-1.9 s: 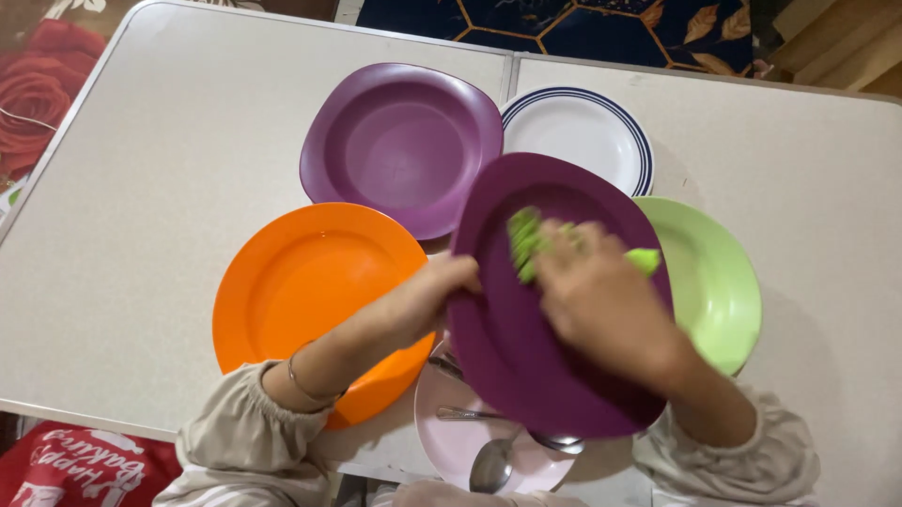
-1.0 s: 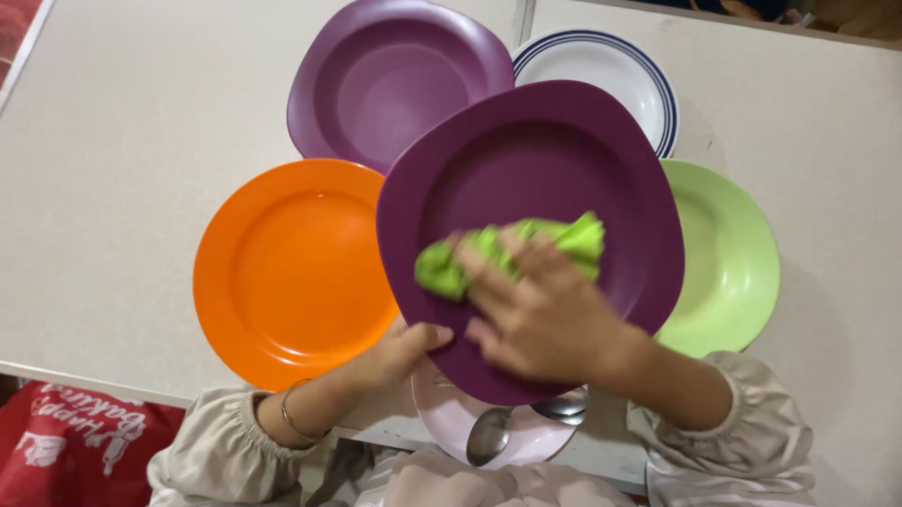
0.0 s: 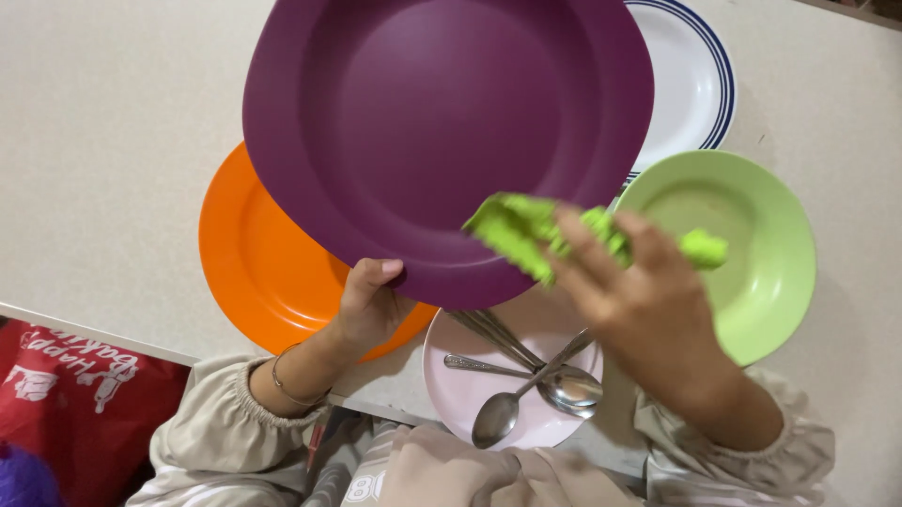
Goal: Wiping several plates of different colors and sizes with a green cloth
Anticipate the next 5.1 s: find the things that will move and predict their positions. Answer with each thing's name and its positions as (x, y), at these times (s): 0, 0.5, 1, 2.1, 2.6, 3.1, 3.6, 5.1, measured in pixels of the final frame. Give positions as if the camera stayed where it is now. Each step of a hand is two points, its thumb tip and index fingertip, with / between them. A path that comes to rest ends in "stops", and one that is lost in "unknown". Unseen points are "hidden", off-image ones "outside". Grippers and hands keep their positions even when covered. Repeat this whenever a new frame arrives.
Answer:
purple rounded-square plate: (448, 113) (484, 143) (510, 163) (587, 254) (590, 260) (587, 258) (589, 267) (516, 168)
green cloth: (557, 235) (651, 153) (681, 133) (590, 153) (609, 149) (604, 161) (520, 256) (533, 314)
left hand: (398, 265)/(425, 245) (413, 285)/(435, 248) (418, 288)/(445, 268) (472, 341)/(478, 336) (475, 343)/(486, 336) (473, 338)/(504, 317) (470, 345)/(486, 335) (385, 261)/(465, 223)
right hand: (583, 257)/(545, 234) (694, 202)/(643, 158) (692, 186)/(672, 131) (577, 188)/(570, 159) (584, 187)/(580, 123) (579, 218)/(566, 149) (492, 263)/(510, 256) (537, 357)/(493, 332)

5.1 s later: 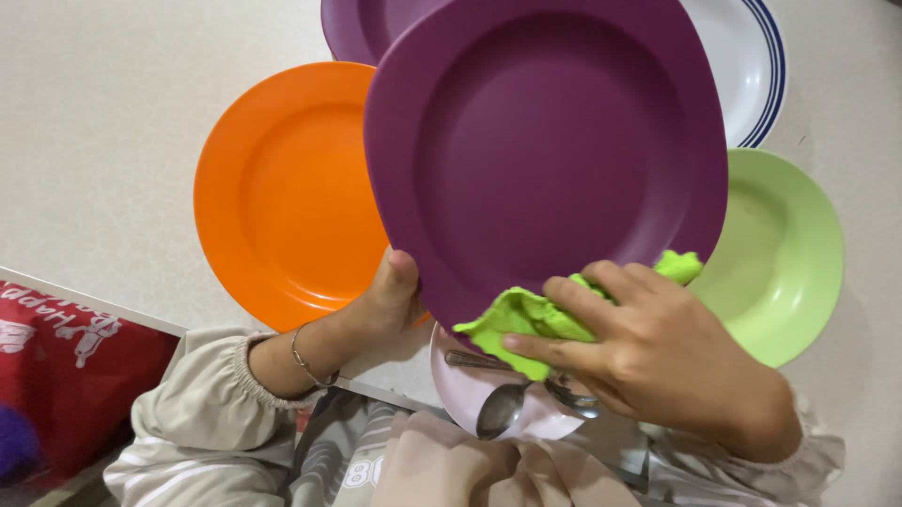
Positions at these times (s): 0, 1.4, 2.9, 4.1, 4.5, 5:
purple rounded-square plate: (545, 162) (553, 169) (599, 153) (520, 158) (514, 156) (502, 114)
green cloth: (550, 321) (688, 187) hidden (589, 262) (704, 153) (588, 168)
left hand: (396, 258)/(483, 216) (432, 282)/(494, 242) (349, 243)/(440, 191) (373, 191)/(432, 178) (371, 195)/(427, 186) (368, 182)/(421, 166)
right hand: (551, 366)/(506, 337) (662, 228)/(674, 197) (820, 155)/(759, 137) (554, 299)/(558, 290) (594, 236)/(625, 177) (563, 259)/(574, 198)

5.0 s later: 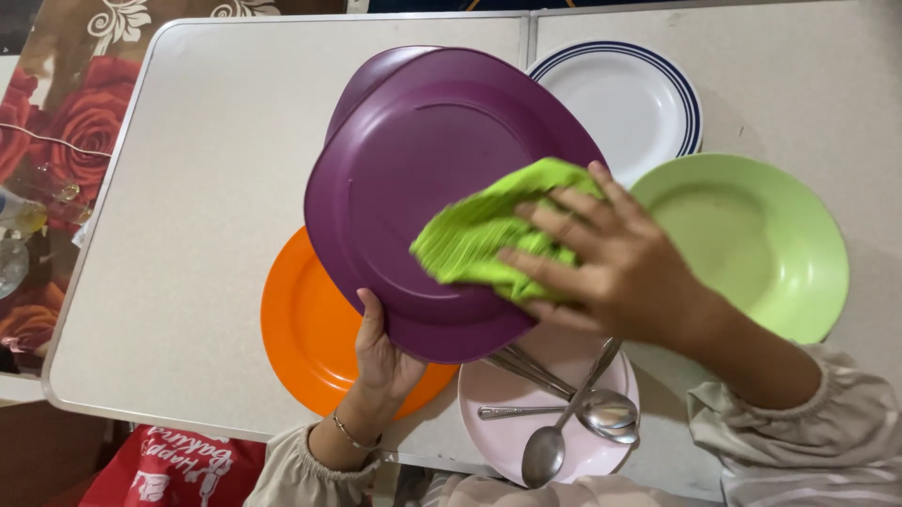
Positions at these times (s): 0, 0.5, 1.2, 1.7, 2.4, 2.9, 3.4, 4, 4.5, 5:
purple rounded-square plate: (455, 204) (484, 226) (491, 227) (492, 233) (490, 233) (494, 232) (497, 234) (501, 243) (481, 231) (472, 224)
green cloth: (505, 230) (697, 141) (687, 131) (792, 162) (529, 245) (539, 242) (763, 131) (571, 268) (563, 241) (517, 270)
left hand: (366, 293)/(407, 265) (375, 293)/(419, 270) (382, 294)/(424, 271) (381, 296)/(429, 277) (384, 299)/(430, 277) (394, 299)/(440, 281) (388, 299)/(431, 279) (391, 304)/(437, 286) (383, 304)/(427, 283) (374, 304)/(430, 273)
right hand: (520, 307)/(498, 257) (733, 103)/(684, 108) (812, 70)/(813, 67) (802, 163)/(822, 130) (559, 357)/(556, 263) (585, 284)/(582, 257) (772, 111)/(802, 90) (548, 374)/(489, 256) (548, 265)/(515, 209) (479, 379)/(435, 313)

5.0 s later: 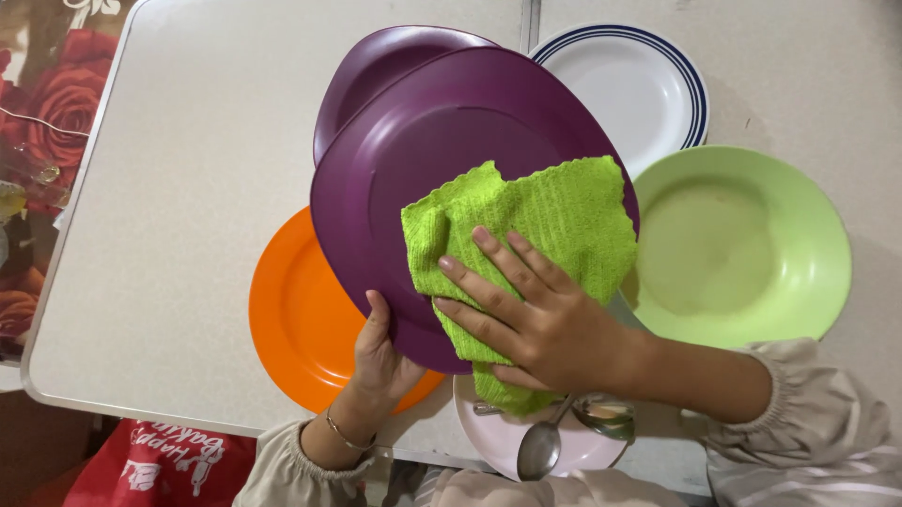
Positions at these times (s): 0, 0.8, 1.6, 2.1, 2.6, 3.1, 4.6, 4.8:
purple rounded-square plate: (475, 211) (497, 251) (481, 241) (461, 221) (489, 237) (502, 249) (501, 194) (481, 221)
green cloth: (521, 261) (597, 229) (570, 251) (516, 271) (579, 241) (580, 242) (613, 223) (577, 253)
left hand: (373, 292)/(430, 261) (414, 355)/(449, 324) (381, 315)/(424, 294) (344, 296)/(415, 260) (397, 336)/(440, 304) (400, 333)/(433, 296) (325, 345)/(423, 287) (408, 325)/(424, 292)
right hand: (480, 370)/(437, 303) (543, 270)/(541, 178) (549, 219)/(554, 132) (467, 389)/(437, 310) (550, 240)/(553, 151) (549, 229)/(554, 148) (669, 127)/(685, 71) (621, 156)/(624, 115)

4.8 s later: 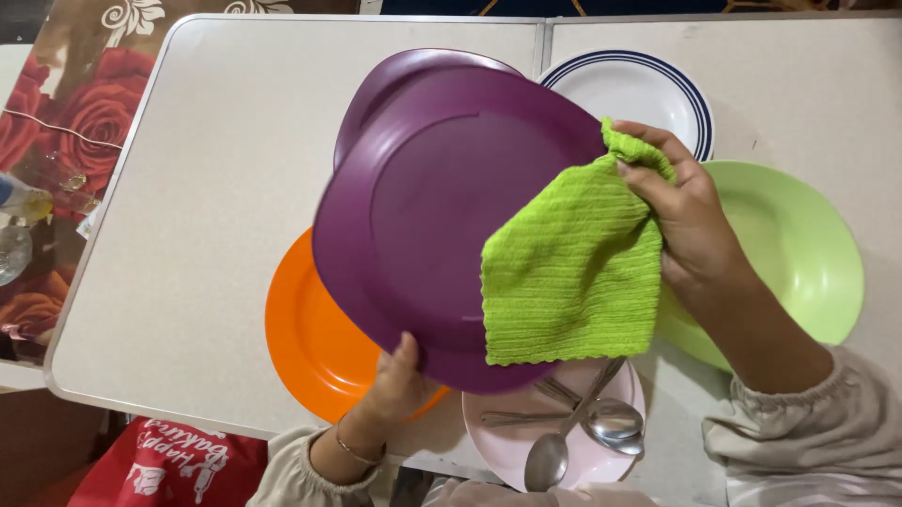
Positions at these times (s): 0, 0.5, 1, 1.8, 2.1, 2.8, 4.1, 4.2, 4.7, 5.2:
purple rounded-square plate: (482, 230) (519, 265) (459, 214) (554, 355) (536, 323) (475, 276) (541, 357) (543, 350) (466, 254) (470, 273)
green cloth: (575, 261) (653, 275) (547, 284) (599, 322) (533, 347) (559, 290) (535, 344) (529, 351) (510, 283) (568, 253)
left hand: (409, 331)/(426, 299) (405, 340)/(428, 304) (405, 329)/(421, 297) (460, 433)/(493, 400) (455, 414)/(490, 376) (420, 359)/(440, 315) (439, 430)/(488, 425) (438, 437)/(487, 424) (374, 343)/(429, 307) (383, 357)/(417, 314)
right hand: (617, 168)/(620, 128) (650, 172)/(647, 117) (592, 193)/(594, 150) (561, 251)/(553, 176) (503, 447)/(439, 398) (527, 251)/(524, 178) (502, 413)/(437, 356) (509, 449)/(441, 390) (522, 413)/(448, 343) (544, 237)/(508, 181)

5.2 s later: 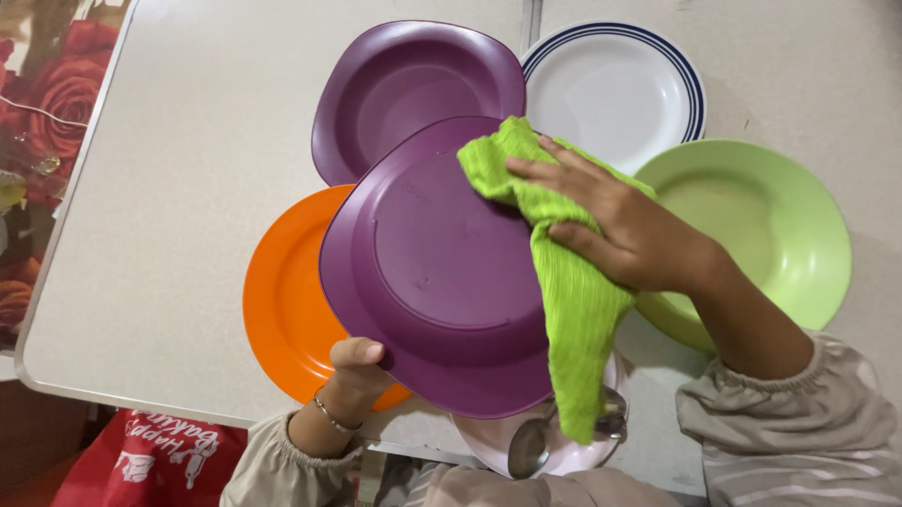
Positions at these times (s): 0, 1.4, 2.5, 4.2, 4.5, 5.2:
purple rounded-square plate: (468, 265) (482, 165) (394, 121) (393, 62) stops
green cloth: (571, 246) (597, 133) hidden hidden hidden (772, 113)
light green plate: (736, 246) (736, 246) (736, 246) (736, 246) (697, 162) (512, 88)
left hand: (379, 350)/(414, 306) (399, 293)/(396, 261) (351, 181)/(343, 167) (580, 199)/(556, 173) (613, 203)/(603, 184) (462, 209)/(469, 188)
right hand: (547, 230)/(510, 171) (626, 132)/(616, 119) unknown

